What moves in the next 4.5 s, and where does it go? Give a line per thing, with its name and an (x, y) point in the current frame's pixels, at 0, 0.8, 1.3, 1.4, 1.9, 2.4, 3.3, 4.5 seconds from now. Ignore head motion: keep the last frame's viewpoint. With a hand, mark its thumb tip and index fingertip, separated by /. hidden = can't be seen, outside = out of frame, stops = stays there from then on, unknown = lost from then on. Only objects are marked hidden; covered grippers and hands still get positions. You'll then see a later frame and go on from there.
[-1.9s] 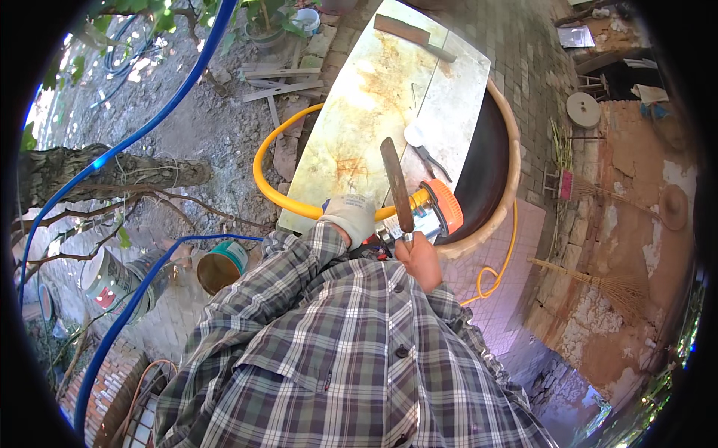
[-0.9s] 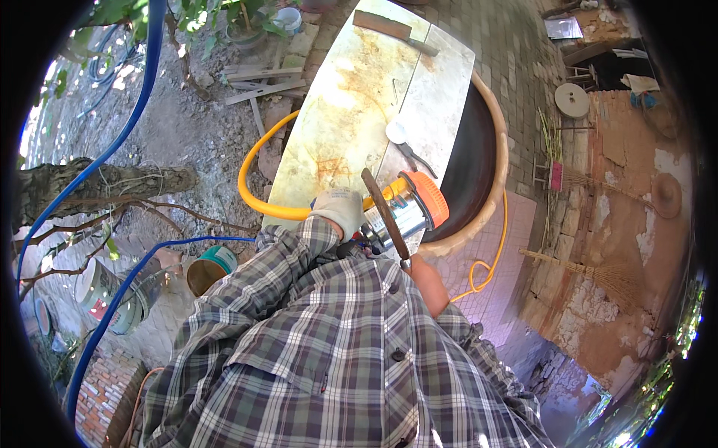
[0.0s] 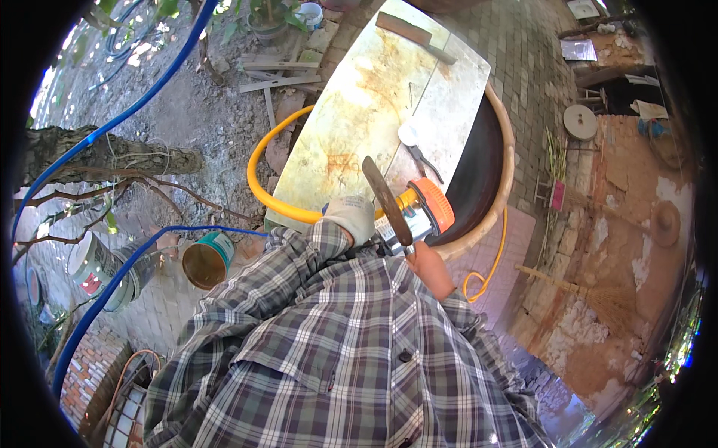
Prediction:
rusty cleaver with ridged wooden handle: (390, 206) (388, 199) (392, 214) (399, 222) (374, 190) (377, 187) (372, 179) (370, 183)
steel water pump with orange base: (413, 217) (413, 217) (408, 209) (408, 205) (410, 206) (414, 212) (413, 207) (413, 200)
left hand: (366, 220)/(359, 218) (367, 219)/(359, 216) (359, 207)/(349, 206) (359, 210)/(347, 206) (361, 216)/(354, 211) stops
right hand: (400, 256)/(411, 253) (398, 250)/(408, 248) (405, 260)/(416, 256) (411, 275)/(424, 269) (389, 240)/(399, 238) (389, 240)/(401, 238) (382, 229)/(391, 226) (385, 231)/(395, 228)

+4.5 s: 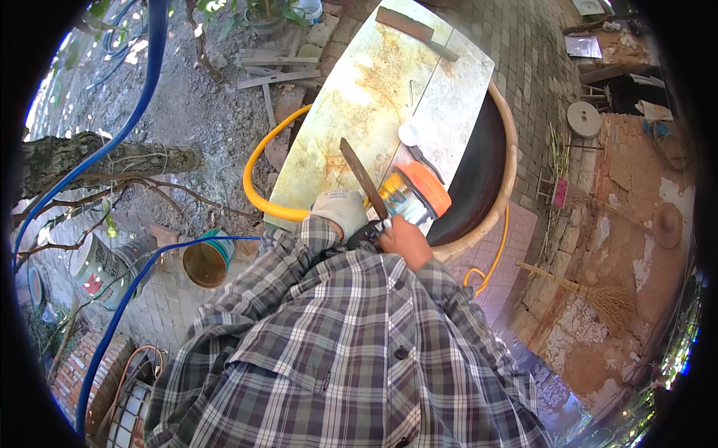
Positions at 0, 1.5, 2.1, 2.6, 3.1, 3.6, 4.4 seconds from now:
rusty cleaver with ridged wooden handle: (367, 184) (380, 193) (375, 183) (377, 191) (371, 184) (378, 190) (384, 200)
right hand: (382, 233)/(392, 229) (395, 244)/(405, 240) (384, 237)/(394, 232) (390, 243)/(401, 239) (383, 235)/(393, 230) (392, 243)/(402, 240) (399, 253)/(409, 250)

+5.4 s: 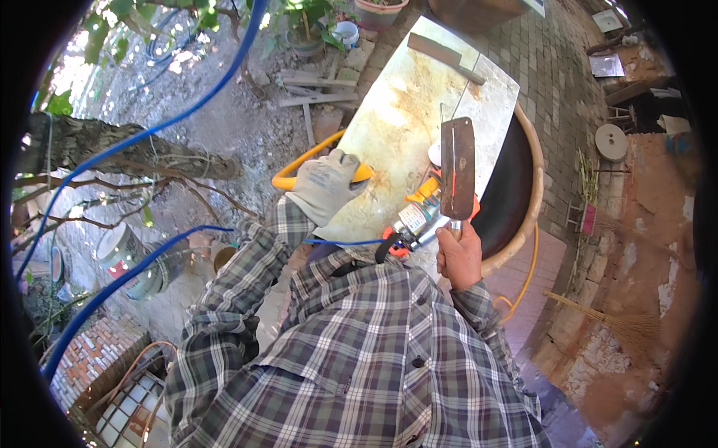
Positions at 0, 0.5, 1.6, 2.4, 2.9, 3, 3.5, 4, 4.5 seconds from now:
rusty cleaver with ridged wooden handle: (457, 177) (463, 145) (540, 202) (515, 201) (523, 175) (519, 162) (477, 123) (449, 95) (455, 96)
yellow hose: (280, 179) (330, 156) (250, 164) (297, 162) stops
black-handled pliers: (447, 170) (447, 170) (447, 170) (447, 170) (447, 170) (447, 170) (447, 170) (447, 170) (484, 198)
left hand: (367, 183)/(353, 168) (346, 165)/(328, 139) (275, 203)/(269, 198) (416, 202)/(412, 193) (392, 215)/(389, 218) (371, 213)/(371, 216) (332, 213)/(317, 183) (389, 235)/(378, 214) (427, 215)/(433, 179)
right hand: (439, 228)/(443, 225) (419, 211)/(420, 206) (484, 229)/(485, 236) (467, 237)/(469, 243) (480, 223)/(483, 225) (484, 212)/(487, 212) (472, 163)/(478, 158) (455, 132)/(460, 121) (455, 210)/(455, 190)

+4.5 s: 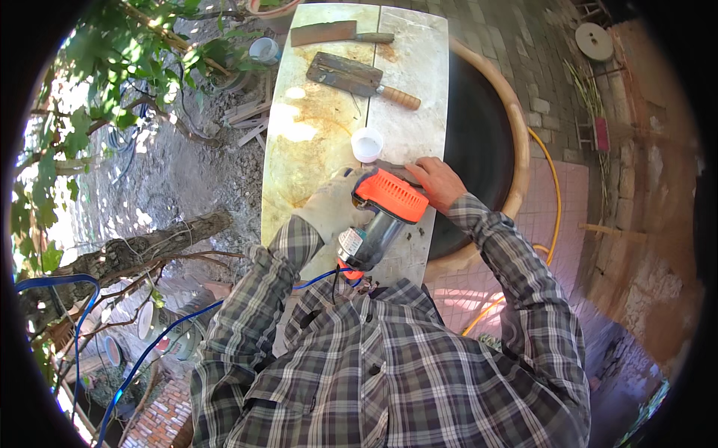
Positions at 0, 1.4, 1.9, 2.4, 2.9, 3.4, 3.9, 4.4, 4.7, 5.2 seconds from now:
steel water pump with orange base: (377, 222) (387, 218) (389, 220) (395, 221) (389, 222) (387, 224) (387, 220) (388, 223) (392, 227) (395, 232)
black-handled pliers: (414, 183) (408, 283) (410, 279) (409, 266) (404, 278) (400, 266) (405, 274) (404, 269) (411, 269) (418, 276)
left hand: (372, 216)/(369, 173) (424, 194)/(411, 150) (428, 190)/(421, 164) (438, 193)/(430, 169) (429, 178)/(419, 169) (416, 175)/(405, 166) (387, 205)/(401, 161) (396, 199)/(409, 170) (403, 204)/(414, 173) (413, 212)/(428, 183)
right hand: (418, 189)/(410, 168) (392, 285)/(388, 282) (395, 282)/(399, 267) (402, 272)/(408, 266) (386, 277)/(386, 277) (385, 277)/(389, 268) (386, 278)/(383, 277) (385, 272)/(377, 264) (389, 278)/(392, 275) (400, 285)/(403, 279)

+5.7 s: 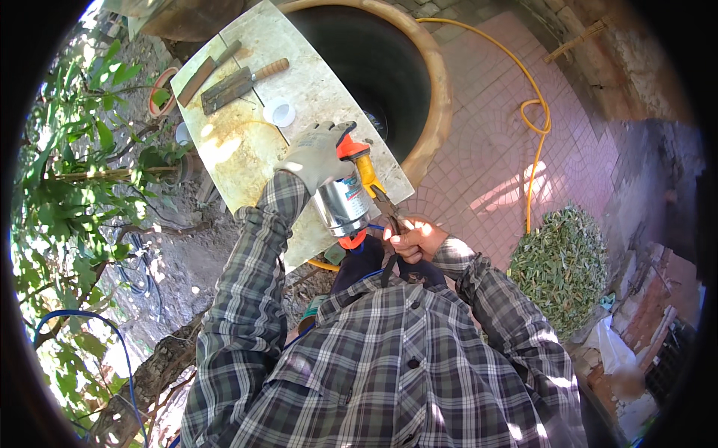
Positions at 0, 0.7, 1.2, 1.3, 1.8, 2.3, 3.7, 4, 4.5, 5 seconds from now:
steel water pump with orange base: (343, 193) (338, 195) (312, 191) (311, 188) (313, 188) (317, 188) (313, 204) stops
black-handled pliers: (388, 211) (378, 214) (346, 206) (341, 200) (342, 197) (349, 197) (349, 211) stops
left hand: (349, 166)/(347, 130) (353, 138)/(334, 134) (312, 132)/(298, 132) (310, 129)/(295, 131) (302, 127)/(286, 130) (313, 128)/(298, 134) (305, 147)/(287, 151) (300, 149)/(283, 152) stops
right hand: (393, 240)/(390, 236) (379, 236)/(373, 235) (340, 226)/(339, 224) (337, 222)/(337, 221) (352, 219)/(355, 210) (357, 222)/(357, 215) (345, 235)/(351, 235) (347, 227)/(338, 228) (348, 232)/(348, 231) (349, 237)/(348, 234)

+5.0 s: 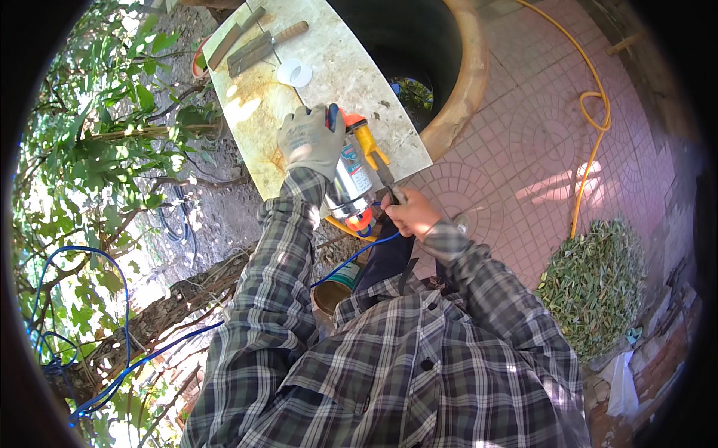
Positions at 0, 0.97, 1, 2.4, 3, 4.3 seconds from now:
steel water pump with orange base: (349, 172) (353, 172) (353, 172) (357, 172) (363, 164) (361, 172)
right hand: (384, 211)/(384, 208) (384, 216)/(384, 212) (383, 216)/(382, 212) (385, 216)/(381, 213) (369, 210)/(361, 208) (378, 208)/(383, 211)

